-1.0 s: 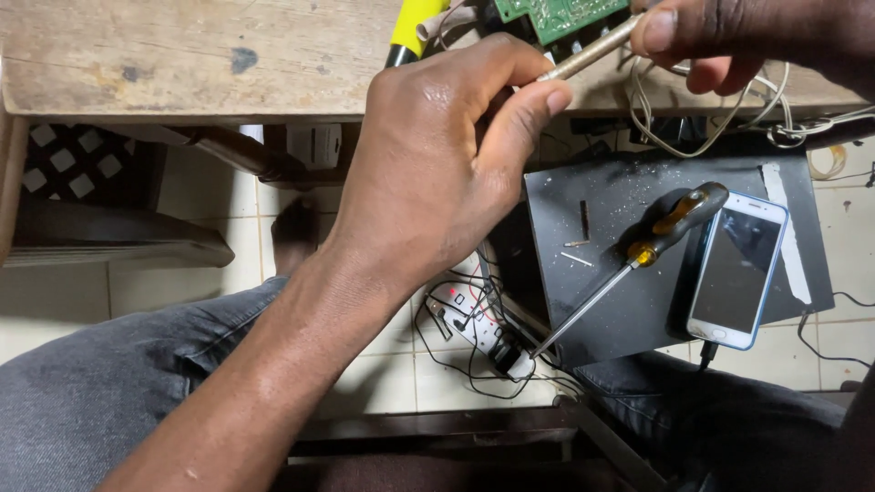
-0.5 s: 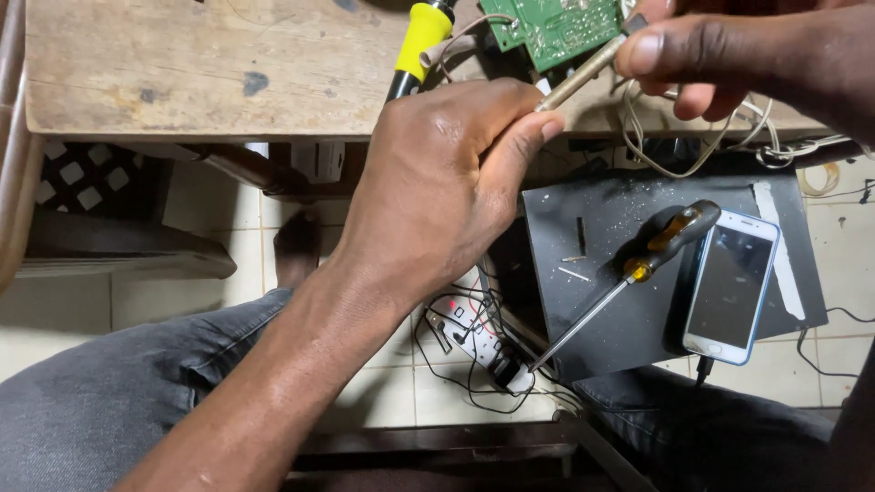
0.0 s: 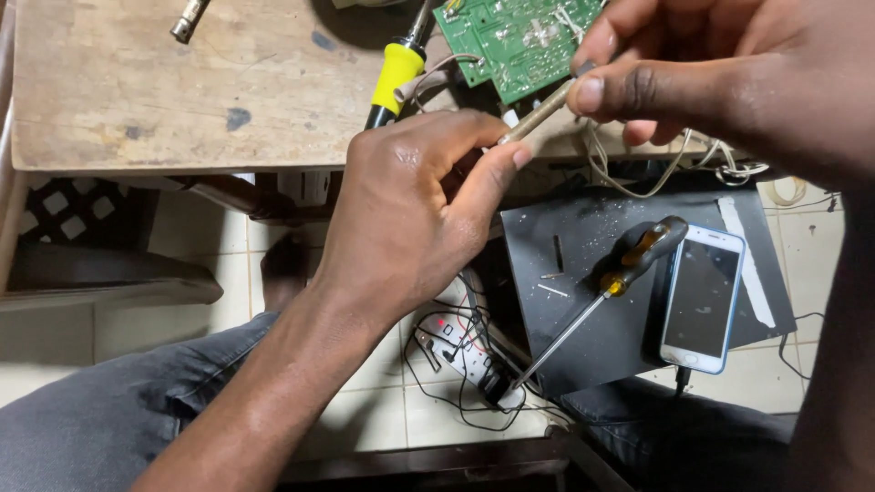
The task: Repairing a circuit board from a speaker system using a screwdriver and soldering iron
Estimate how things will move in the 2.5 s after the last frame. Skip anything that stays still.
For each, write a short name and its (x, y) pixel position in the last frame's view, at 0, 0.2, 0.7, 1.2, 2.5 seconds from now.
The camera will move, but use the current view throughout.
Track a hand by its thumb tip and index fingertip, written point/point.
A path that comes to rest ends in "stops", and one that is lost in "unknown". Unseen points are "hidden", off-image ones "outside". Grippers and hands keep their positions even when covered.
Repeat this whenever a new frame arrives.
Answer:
thin metal tube: (540, 112) (543, 118) (549, 112) (538, 88) (534, 66)
left hand: (526, 148)/(521, 146) (532, 154)/(523, 152) (541, 148)/(527, 158) (528, 117)/(523, 126) (515, 108)/(504, 90)
right hand: (575, 95)/(582, 80) (579, 91)/(586, 77) (583, 95)/(583, 63) (577, 66)/(584, 47) (578, 31)/(583, 26)

